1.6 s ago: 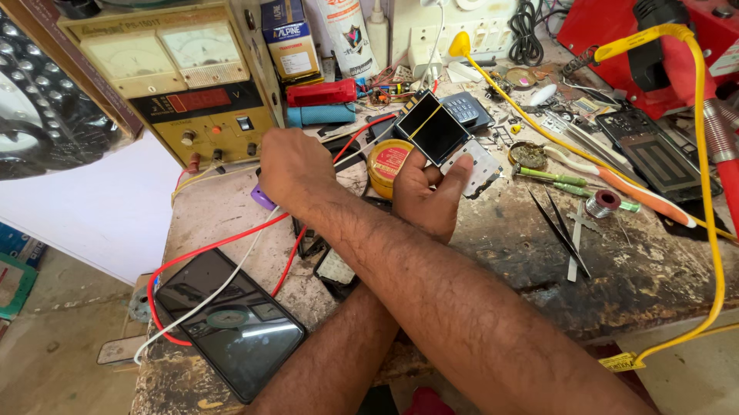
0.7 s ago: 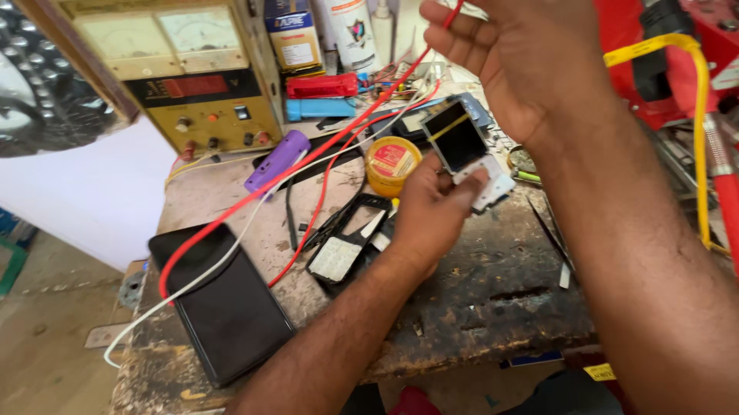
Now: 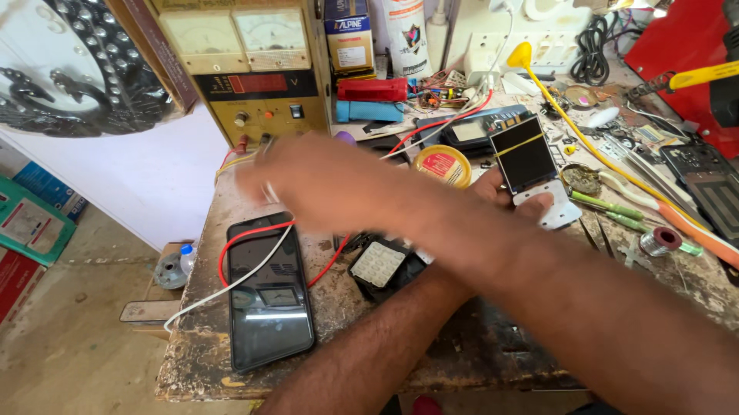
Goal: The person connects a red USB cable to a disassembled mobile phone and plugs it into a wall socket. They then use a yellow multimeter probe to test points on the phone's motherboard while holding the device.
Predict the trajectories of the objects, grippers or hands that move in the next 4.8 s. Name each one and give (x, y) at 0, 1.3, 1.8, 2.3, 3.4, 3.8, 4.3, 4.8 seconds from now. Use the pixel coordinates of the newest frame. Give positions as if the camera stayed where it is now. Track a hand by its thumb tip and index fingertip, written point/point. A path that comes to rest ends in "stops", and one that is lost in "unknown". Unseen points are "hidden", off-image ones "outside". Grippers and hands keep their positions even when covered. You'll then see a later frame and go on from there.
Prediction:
disassembled phone board with screen: (532, 171) (513, 150) (516, 217) (590, 227) (588, 183) (579, 183) (599, 205) (605, 217)
red USB cable: (248, 234) (374, 241) (388, 146) hidden (507, 345) (514, 335) (518, 360) (555, 379)
left hand: (545, 197)/(540, 168) (522, 214)/(518, 195) (530, 205)/(528, 185) (587, 264)/(599, 237) (616, 211)/(595, 184) (610, 214)/(583, 181) (632, 238)/(603, 202) (638, 253)/(610, 218)
right hand: (281, 204)/(272, 198) (369, 163)/(372, 163) (452, 65)/(449, 52) unknown

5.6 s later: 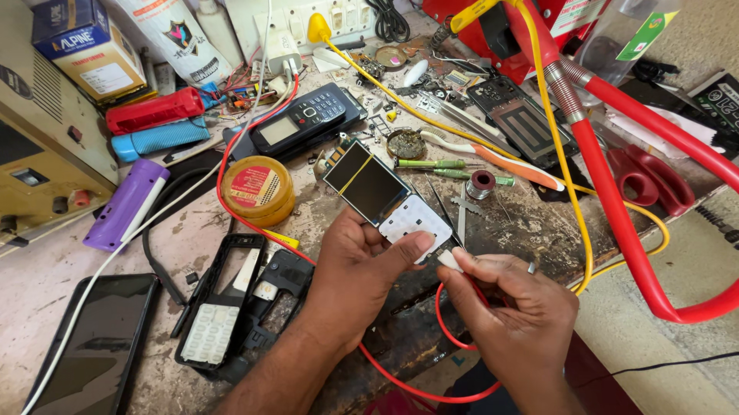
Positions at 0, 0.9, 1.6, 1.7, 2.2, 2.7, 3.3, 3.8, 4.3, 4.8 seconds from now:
disassembled phone board with screen: (386, 199) (392, 193) (419, 142) (424, 145) (423, 147) (414, 152) (413, 156) stops
red USB cable: (393, 379) (396, 384) (370, 370) (373, 363) (373, 357) stops
left hand: (425, 240)/(410, 213) (429, 244)/(414, 219) (431, 187)/(437, 175) (434, 186)/(442, 175) (435, 195)/(442, 183) (429, 201)/(433, 190) (429, 206)/(433, 193) (428, 205)/(431, 192) (427, 206)/(432, 192) (427, 205)/(429, 186)
right hand: (448, 274)/(461, 252) (443, 274)/(448, 255) (425, 229)/(426, 223) (428, 226)/(432, 220) (431, 227)/(436, 226) (427, 231)/(432, 229) stops

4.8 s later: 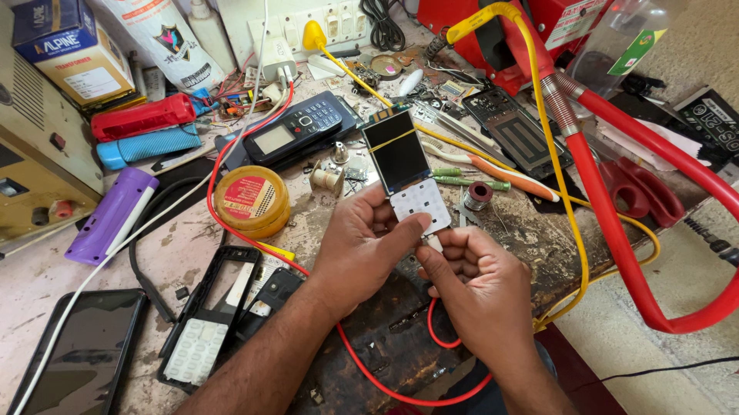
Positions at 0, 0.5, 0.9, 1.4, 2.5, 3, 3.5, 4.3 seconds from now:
disassembled phone board with screen: (406, 172) (399, 173) (400, 175) (388, 172) (389, 172) (389, 177) (388, 178) (392, 169)
left hand: (425, 221)/(426, 202) (416, 206)/(419, 189) (419, 217)/(420, 193) (410, 208)/(410, 186) (411, 207)/(410, 185) (411, 211)/(410, 187) (411, 211)/(411, 188) (415, 217)/(413, 187)
right hand: (423, 251)/(427, 247) (424, 254)/(426, 247) (425, 254)/(426, 247) (549, 243)/(551, 231) unknown

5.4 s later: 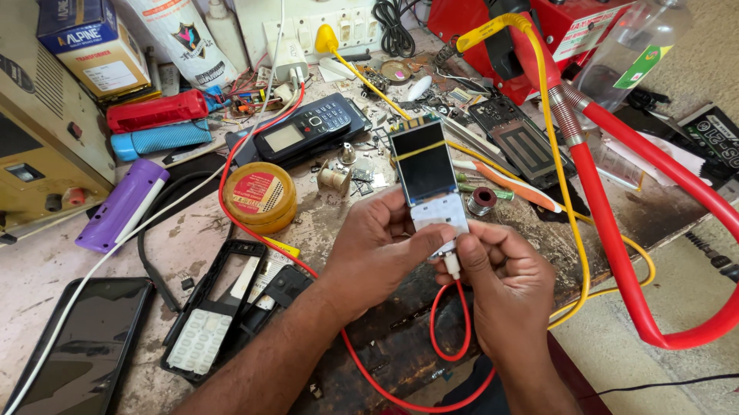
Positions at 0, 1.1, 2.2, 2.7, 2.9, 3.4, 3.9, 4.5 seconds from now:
disassembled phone board with screen: (428, 187) (392, 168) (352, 159) (345, 157) (345, 154) (344, 156) (365, 161) (365, 163)
red USB cable: (375, 384) (361, 378) (425, 280) (269, 243) (267, 241) stops
left hand: (446, 235)/(447, 211) (418, 211)/(410, 149) (374, 180)/(371, 163) (365, 175)/(369, 162) (366, 174)/(370, 161) (366, 173)/(368, 158) (395, 186)/(366, 163) (401, 187)/(362, 159)
right hand: (465, 239)/(458, 225) (444, 246)/(455, 226) (385, 107)/(387, 114) (287, 75)/(314, 79) (290, 70)/(311, 78) (292, 62)/(310, 77) (289, 79)/(307, 87) (294, 83)/(306, 90)

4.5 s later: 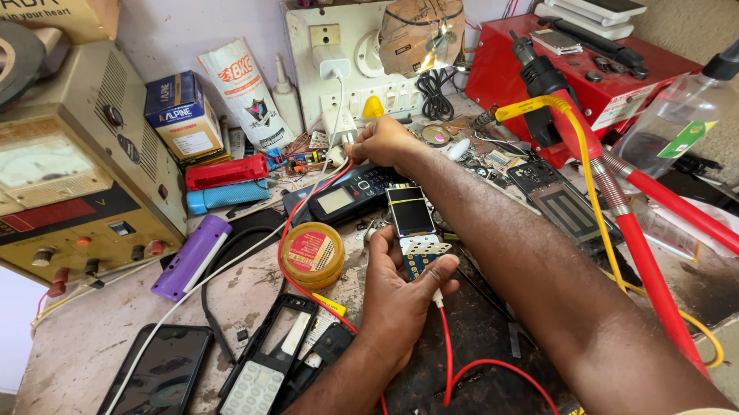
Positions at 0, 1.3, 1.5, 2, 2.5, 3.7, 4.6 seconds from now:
disassembled phone board with screen: (417, 233) (405, 230) (406, 230) (403, 235) (400, 235) (398, 233) (391, 232)
white charger with white cable: (335, 69) (335, 69) (334, 70) (272, 140) (267, 164) stops
off-white USB power adapter: (341, 127) (341, 127) (341, 127) (341, 127) (338, 124) (335, 79) (326, 69)
left hand: (452, 258)/(412, 227) (428, 257)/(406, 230) (421, 248)/(407, 228) (406, 255)/(402, 233) (405, 258)/(399, 231) (403, 257)/(398, 230) (377, 235)/(392, 229)
right hand: (347, 152)/(356, 157) (349, 90)/(348, 111) (346, 48)/(344, 84) (297, 111)/(307, 128) (337, 143)/(353, 142) (314, 98)/(358, 85) (343, 76)/(354, 70)

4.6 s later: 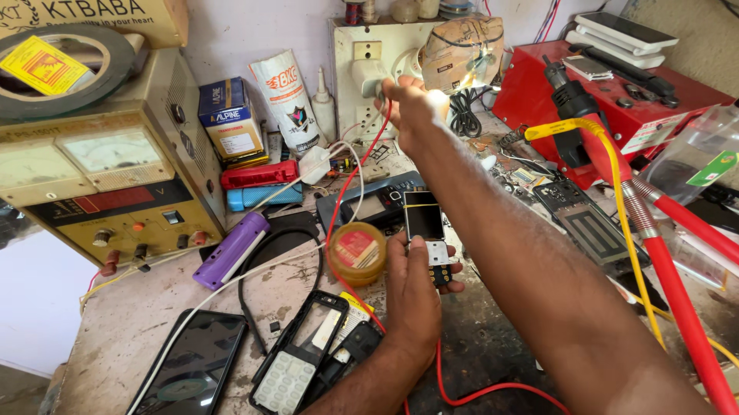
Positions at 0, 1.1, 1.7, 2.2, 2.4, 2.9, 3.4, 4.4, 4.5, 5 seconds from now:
disassembled phone board with screen: (427, 236) (428, 224) (419, 208) (421, 205) (416, 204) (413, 204) (422, 208) (395, 209) stops
red USB cable: (342, 279) (348, 270) (338, 260) (339, 253) (338, 250) (338, 253) (349, 258) (343, 249) stops
left hand: (415, 238)/(428, 233) (415, 233)/(427, 220) (406, 216)/(417, 204) (413, 224)/(419, 202) (407, 221)/(414, 197) (404, 219)/(411, 194) (415, 228)/(421, 203) (404, 221)/(398, 208) (400, 221)/(395, 209) (402, 228)/(394, 205)
right hand: (387, 86)/(397, 82) (387, 79)/(385, 94) (390, 77)/(382, 102) (391, 78)/(384, 112) (376, 94)/(370, 110) (376, 92)/(373, 105) (445, 144)/(442, 148) (379, 101)/(391, 92) (371, 102)/(385, 95) (376, 110)/(378, 81)

